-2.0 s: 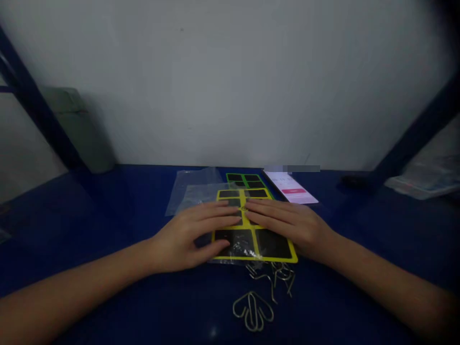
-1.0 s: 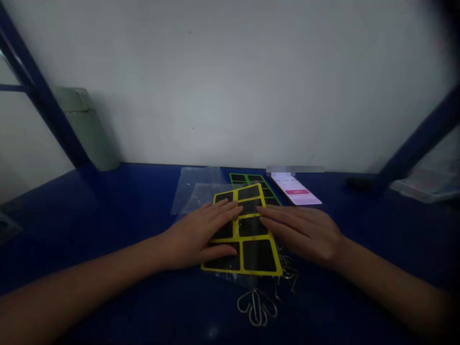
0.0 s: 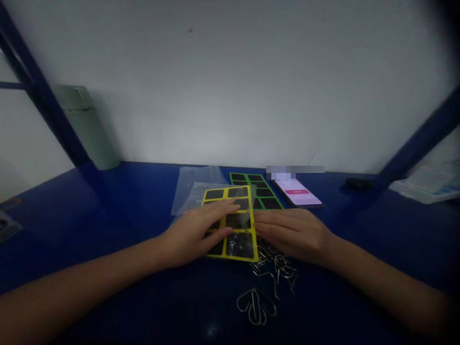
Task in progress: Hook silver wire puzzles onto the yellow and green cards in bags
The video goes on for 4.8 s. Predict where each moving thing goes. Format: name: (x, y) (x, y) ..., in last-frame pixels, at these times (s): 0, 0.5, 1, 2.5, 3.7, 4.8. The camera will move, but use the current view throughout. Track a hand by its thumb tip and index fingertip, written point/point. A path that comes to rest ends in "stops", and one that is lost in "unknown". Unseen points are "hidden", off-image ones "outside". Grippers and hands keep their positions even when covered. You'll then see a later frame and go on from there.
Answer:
yellow card in clear plastic bag: (227, 221) (217, 220) (214, 218) (206, 212) (211, 213) (210, 214)
small twisted silver wire puzzle: hidden hidden hidden (259, 217) (259, 207) hidden
silver looped wire puzzle: hidden hidden hidden (269, 241) (269, 241) (258, 237)
left hand: (230, 232)/(242, 208) (235, 233)/(248, 207) (232, 226)/(244, 204) (223, 216)/(233, 200) (222, 214)/(235, 197) (219, 216)/(232, 200)
right hand: (264, 234)/(254, 230) (255, 240)/(239, 233) (263, 233)/(252, 228) (269, 221)/(263, 218) (273, 216)/(266, 213) (262, 239)/(249, 223)

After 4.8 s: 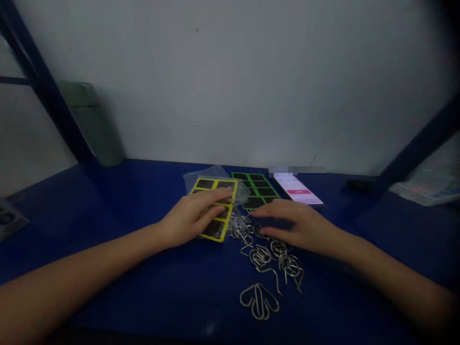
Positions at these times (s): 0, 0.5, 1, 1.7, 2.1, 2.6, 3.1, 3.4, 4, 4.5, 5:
yellow card in clear plastic bag: (213, 207) (214, 208) (215, 208) (225, 211) (227, 212) (216, 206) (218, 207) (218, 208) (219, 208) (226, 209) (223, 208)
silver looped wire puzzle: (259, 230) (260, 227) (254, 227) (248, 218) (236, 215) hidden hidden hidden hidden hidden hidden
small silver wire puzzle: hidden hidden hidden hidden hidden hidden (268, 231) (262, 220) (269, 206) (243, 212) hidden
left hand: (222, 209)/(235, 194) (223, 210)/(237, 197) (224, 211)/(237, 197) (228, 211)/(244, 197) (229, 211)/(244, 196) (222, 207)/(234, 193) unknown
right hand: (263, 232)/(251, 217) (266, 228)/(250, 217) (257, 235)/(245, 220) (265, 221)/(253, 218) (258, 228)/(244, 222) (265, 232)/(255, 220) (272, 228)/(255, 212) (268, 223)/(254, 214) (272, 203)/(267, 199) (251, 215)/(249, 213) (261, 221)/(252, 219)

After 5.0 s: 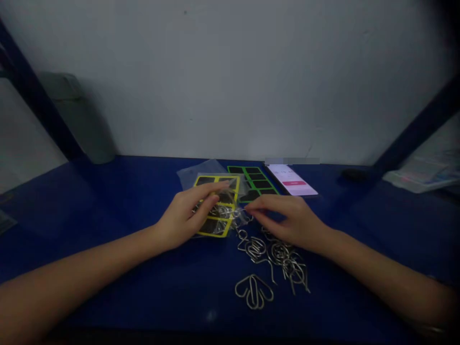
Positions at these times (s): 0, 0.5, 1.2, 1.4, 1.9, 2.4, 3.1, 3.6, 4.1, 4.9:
silver ring wire puzzle: (244, 217) (248, 220) (259, 230) (264, 225) (247, 215) (239, 205) hidden hidden hidden hidden
silver hooked wire puzzle: hidden hidden hidden hidden hidden hidden (238, 226) (252, 208) (250, 205) hidden
left hand: (218, 198)/(230, 188) (216, 199)/(227, 188) (215, 200)/(227, 189) (219, 203)/(228, 190) (210, 226)/(219, 191) (215, 212)/(224, 189) (210, 200)/(218, 186) (209, 197)/(216, 184) (208, 198)/(216, 185) (209, 196)/(218, 188)
right hand: (255, 216)/(245, 214) (254, 227)/(243, 216) (256, 235)/(245, 218) (256, 234)/(245, 220) (253, 220)/(248, 215) (255, 217)/(242, 214) (257, 230)/(241, 222) (261, 218)/(251, 206) (260, 213)/(255, 213) (259, 225)/(248, 219)

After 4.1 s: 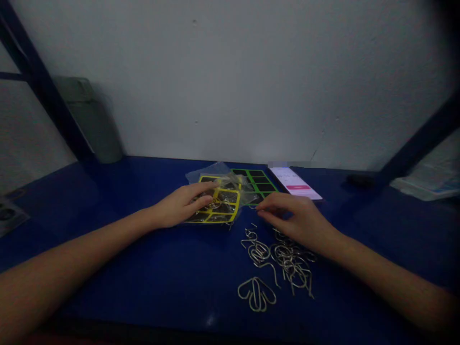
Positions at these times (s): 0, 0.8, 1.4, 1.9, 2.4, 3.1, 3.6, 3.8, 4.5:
yellow card in clear plastic bag: (216, 199) (221, 201) (219, 196) (220, 199) (224, 203) (221, 203) (222, 204) (222, 202) (227, 206)
bent silver wire puzzle: (230, 224) (230, 224) (255, 214) (263, 216) (245, 208) hidden hidden hidden hidden
silver figure-eight wire puzzle: (249, 236) (249, 236) (249, 236) (249, 236) (249, 236) (247, 237) (255, 226) (260, 221) (243, 208)
left hand: (212, 198)/(220, 185) (213, 195)/(222, 188) (210, 190)/(220, 184) (212, 196)/(221, 187) (215, 199)/(224, 191) (215, 200)/(224, 190) (215, 200)/(221, 198) (215, 200)/(221, 201) (217, 203)/(229, 193)
right hand: (263, 214)/(257, 214) (262, 225)/(251, 219) (265, 217)/(251, 211) (264, 223)/(254, 211) (260, 214)/(247, 212) (258, 235)/(241, 228) (266, 224)/(248, 218) (271, 217)/(253, 209) (259, 216)/(248, 216)

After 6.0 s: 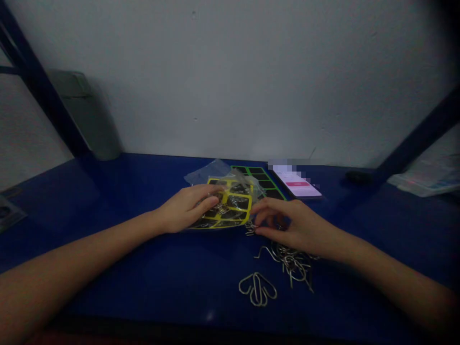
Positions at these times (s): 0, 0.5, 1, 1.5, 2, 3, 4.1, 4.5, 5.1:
yellow card in clear plastic bag: (226, 201) (225, 201) (228, 204) (224, 200) (228, 195) (234, 214) (231, 208) (232, 210) (223, 219)
silver oval spiral wire puzzle: (252, 228) (259, 209) (244, 205) hidden hidden hidden hidden hidden hidden
left hand: (217, 199)/(227, 190) (216, 197)/(225, 190) (218, 202)/(230, 193) (217, 196)/(225, 189) (217, 191)/(224, 187) (237, 226)/(243, 192) (237, 220)/(237, 187) (237, 222)/(237, 185) (222, 203)/(226, 176)
right hand: (260, 233)/(250, 218) (271, 214)/(270, 210) (265, 218)/(250, 213) (278, 268)/(259, 247) (261, 204)/(267, 196) (269, 197)/(279, 180) (262, 214)/(242, 211) (262, 207)/(250, 198) (253, 217)/(237, 214)

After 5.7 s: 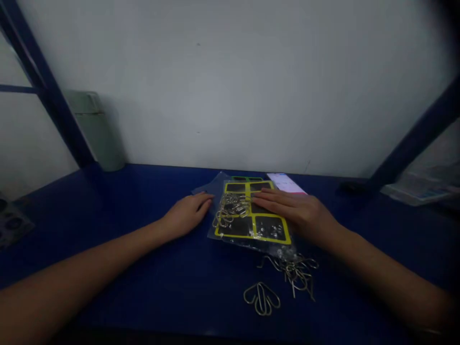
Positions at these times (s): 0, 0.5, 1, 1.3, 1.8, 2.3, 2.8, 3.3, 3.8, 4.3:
yellow card in clear plastic bag: (250, 211) (228, 179) (214, 181) stops
green card with black panels: (248, 179) (248, 179) (248, 179) (263, 198) (266, 192) (267, 202) (269, 206) (273, 200) (273, 202) (266, 210)
empty clear plastic bag: (210, 189) (218, 221) (213, 230) (214, 231) (215, 231) (212, 230) (213, 229) (214, 226) (217, 211) (210, 223)
left hand: (215, 200)/(217, 198) (211, 219)/(211, 206) (227, 226)/(221, 226) (227, 232)/(238, 218) (228, 235)/(245, 229) (243, 248)/(242, 222) (236, 238)/(236, 213) (233, 217)/(237, 214) (227, 205)/(233, 196) (223, 226)/(226, 202)
right hand: (274, 211)/(252, 202) (245, 181)/(233, 171) (229, 182)/(215, 180) (250, 189)/(232, 187) (267, 219)/(254, 205) (267, 226)/(258, 207) (270, 231)/(257, 208) (277, 221)/(257, 207) (279, 225)/(255, 206) (291, 228)/(260, 218)

